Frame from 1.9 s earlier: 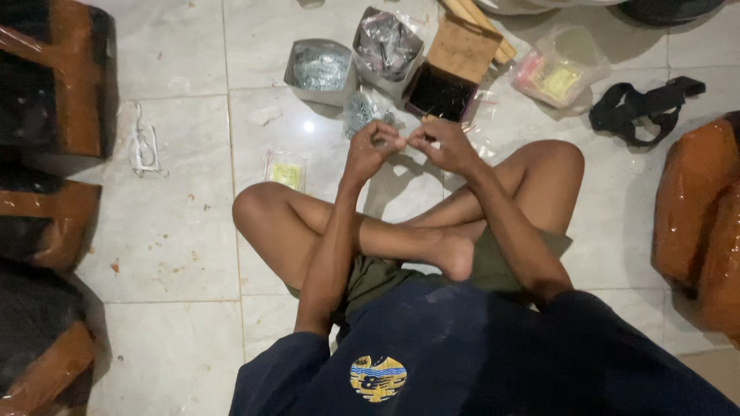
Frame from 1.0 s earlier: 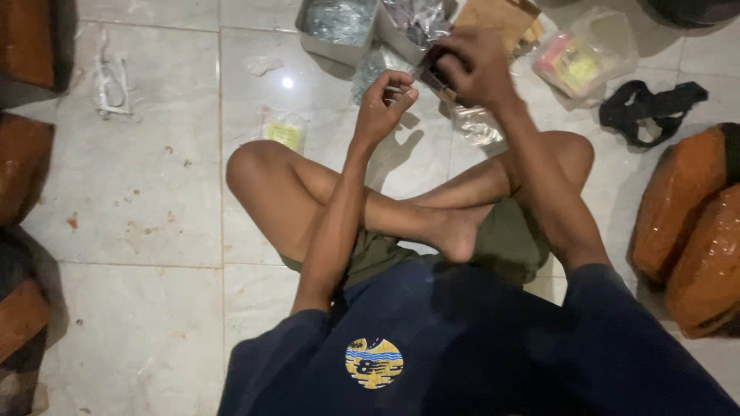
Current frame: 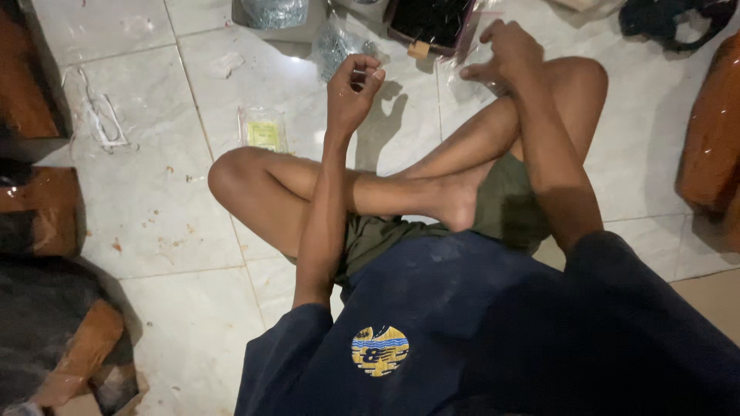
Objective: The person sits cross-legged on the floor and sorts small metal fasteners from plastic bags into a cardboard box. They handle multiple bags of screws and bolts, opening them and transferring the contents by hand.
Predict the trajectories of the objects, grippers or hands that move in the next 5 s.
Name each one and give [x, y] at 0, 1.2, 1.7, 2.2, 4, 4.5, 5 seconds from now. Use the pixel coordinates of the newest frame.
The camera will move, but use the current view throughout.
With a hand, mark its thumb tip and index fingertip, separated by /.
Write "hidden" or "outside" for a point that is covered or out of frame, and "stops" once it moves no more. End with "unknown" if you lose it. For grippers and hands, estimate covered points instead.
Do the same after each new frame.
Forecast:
small clear zip bag: [486, 79] [407, 98] [412, 111] [409, 123] [387, 90] [382, 86] [382, 85]
left hand: [380, 71]/[377, 68] [396, 82]/[401, 63] [404, 94]/[405, 95] [405, 107]/[399, 112] [415, 86]/[392, 76] stops
right hand: [461, 76]/[484, 40] [400, 82]/[413, 85] [403, 97]/[424, 91] [407, 131]/[411, 116] [427, 41]/[424, 40] unknown

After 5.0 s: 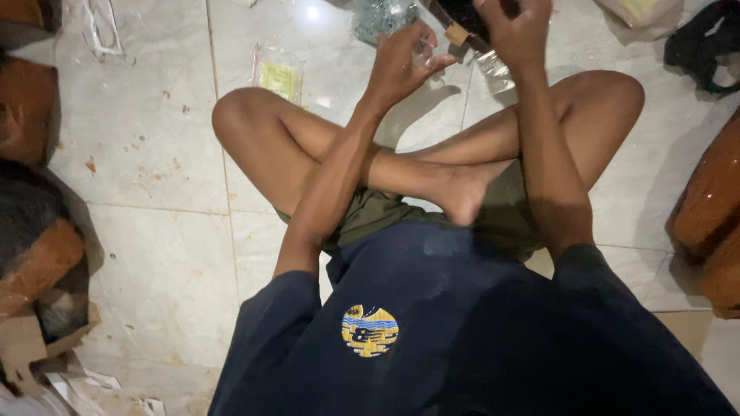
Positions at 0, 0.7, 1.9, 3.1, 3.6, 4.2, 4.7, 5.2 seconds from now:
small clear zip bag: [423, 53] [429, 62] [442, 69] hidden hidden hidden [417, 49] [424, 49]
left hand: [456, 60]/[432, 48] [443, 57]/[436, 49] [455, 72]/[435, 68] [471, 73]/[449, 78] [461, 75]/[452, 75] [439, 65]/[439, 63] [424, 44]/[417, 41] [431, 51]/[420, 36]

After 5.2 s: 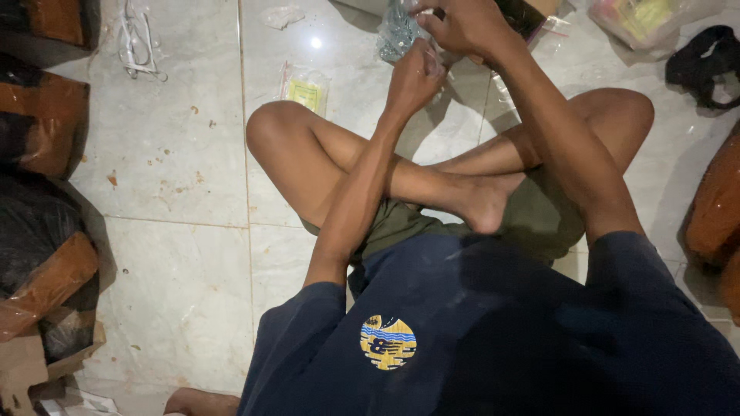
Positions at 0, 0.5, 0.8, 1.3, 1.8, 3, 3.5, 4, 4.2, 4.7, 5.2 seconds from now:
small clear zip bag: [435, 64] [452, 77] [459, 80] [455, 87] outside hidden hidden hidden hidden hidden hidden
small clear zip bag: hidden hidden hidden hidden hidden hidden hidden [544, 53] [524, 69] [447, 105] [452, 105]
left hand: [441, 65]/[431, 53] [450, 69]/[443, 57] [452, 54]/[452, 63] [455, 74]/[448, 72] [416, 30]/[418, 32] [435, 45]/[435, 46] [434, 46]/[434, 48] [446, 61]/[444, 63] [457, 65]/[460, 63] [451, 83]/[448, 85] [465, 95]/[470, 74]

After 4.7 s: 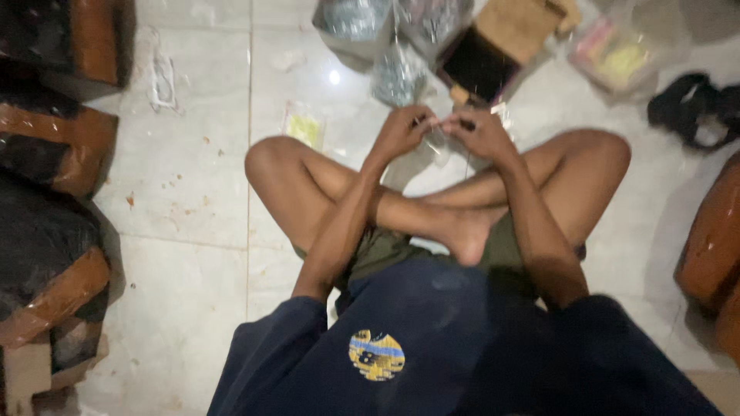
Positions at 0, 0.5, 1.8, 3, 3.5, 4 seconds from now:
small clear zip bag: [437, 139] [442, 138] [444, 144] [441, 137] [442, 123] [427, 109]
left hand: [439, 119]/[437, 121] [450, 130]/[456, 111] [447, 130]/[440, 133] [448, 135]/[453, 96] [447, 119]/[437, 108] [455, 126]/[433, 94]
right hand: [440, 127]/[445, 122] [438, 123]/[444, 120] [442, 137]/[444, 131] [439, 144]/[437, 133] [449, 121]/[442, 108] [475, 81]/[473, 55]

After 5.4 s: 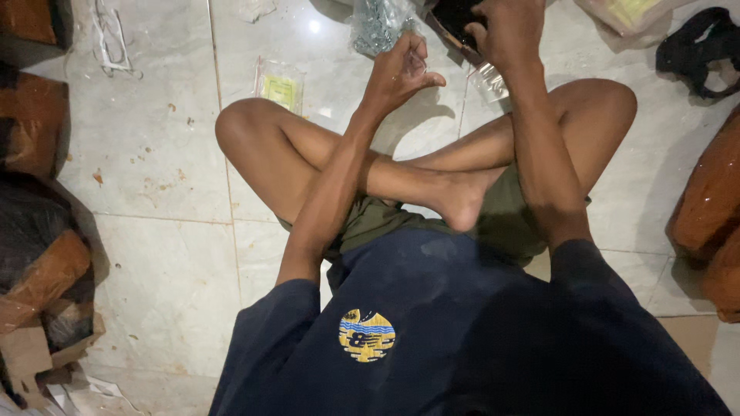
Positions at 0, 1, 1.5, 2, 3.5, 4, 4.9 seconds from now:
small clear zip bag: [414, 64] [423, 61] [460, 99] [441, 90] [413, 54] [405, 68] [404, 52]
left hand: [449, 80]/[421, 59] [455, 87]/[428, 61] [475, 118]/[448, 97] [462, 112]/[432, 91] [436, 54]/[401, 9] [431, 75]/[402, 80] [429, 57]/[403, 56]
right hand: [468, 27]/[472, 15] [418, 17]/[426, 20] unknown

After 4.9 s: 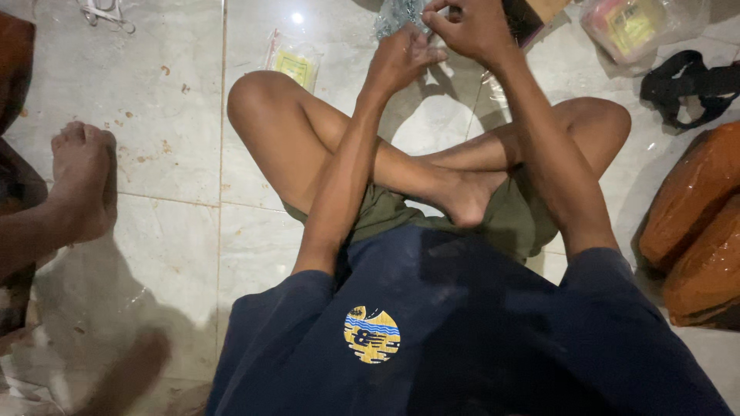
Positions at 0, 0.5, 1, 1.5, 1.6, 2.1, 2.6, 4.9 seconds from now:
small clear zip bag: [421, 46] [430, 51] [465, 66] [471, 74] [471, 80] [467, 79] [468, 79] hidden
left hand: [445, 55]/[419, 50] [447, 51]/[430, 41] [462, 54]/[454, 63] [467, 61]/[460, 64] [470, 69]/[467, 65] stops
right hand: [428, 12]/[427, 13] [433, 55]/[429, 54] [476, 58]/[479, 39] [484, 62]/[488, 40] [481, 68]/[485, 43] [473, 66]/[477, 62] [472, 68]/[477, 64] [523, 87]/[526, 69]

